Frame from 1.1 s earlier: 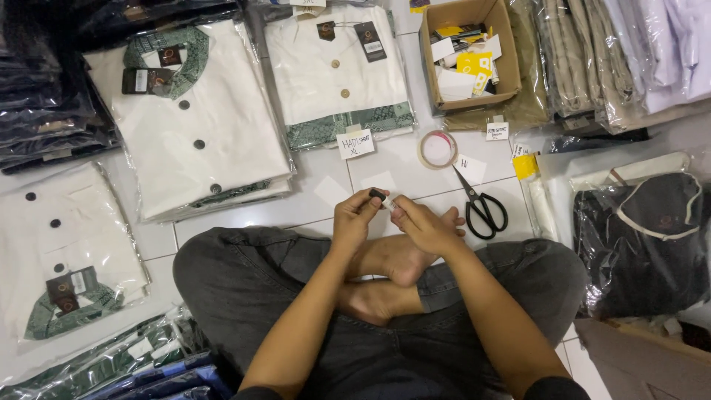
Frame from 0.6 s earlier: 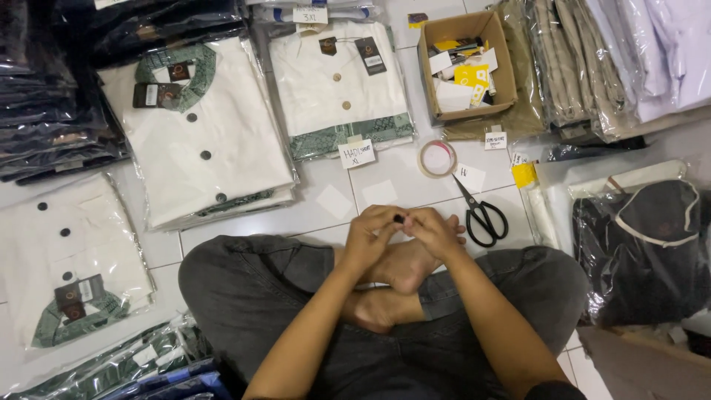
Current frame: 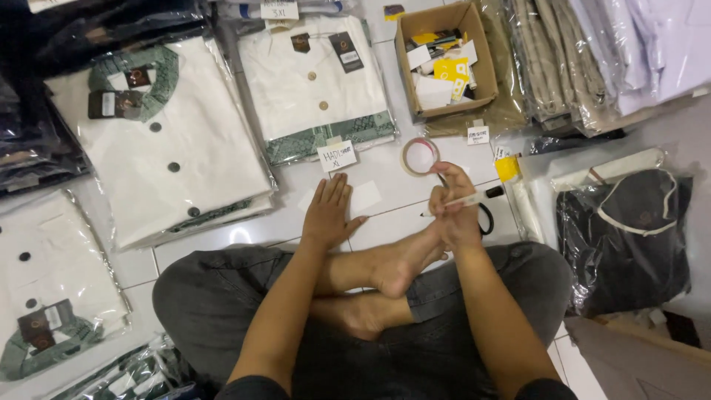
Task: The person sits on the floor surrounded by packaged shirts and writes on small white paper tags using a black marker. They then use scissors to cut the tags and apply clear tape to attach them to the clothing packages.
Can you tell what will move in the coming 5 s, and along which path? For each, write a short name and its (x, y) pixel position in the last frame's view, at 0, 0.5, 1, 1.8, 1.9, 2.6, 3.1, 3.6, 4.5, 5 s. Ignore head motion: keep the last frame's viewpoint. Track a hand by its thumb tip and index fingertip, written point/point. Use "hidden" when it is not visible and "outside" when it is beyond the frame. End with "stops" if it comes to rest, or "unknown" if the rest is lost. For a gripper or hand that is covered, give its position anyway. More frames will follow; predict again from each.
white marker with black cap: (464, 201) (425, 186) (385, 188) (397, 170) (396, 172) (389, 168) (391, 173) (390, 172) (394, 169) (396, 169)
left hand: (367, 215)/(349, 187) (359, 222)/(358, 188) (352, 213)/(355, 181) stops
right hand: (454, 199)/(440, 192) (405, 183)/(399, 176) (367, 180)/(366, 176) (371, 176)/(368, 170) (368, 177)/(368, 170) (361, 172)/(366, 176) (361, 178)/(370, 181) (360, 178)/(370, 182) (363, 170)/(370, 176) (366, 171)/(374, 177)

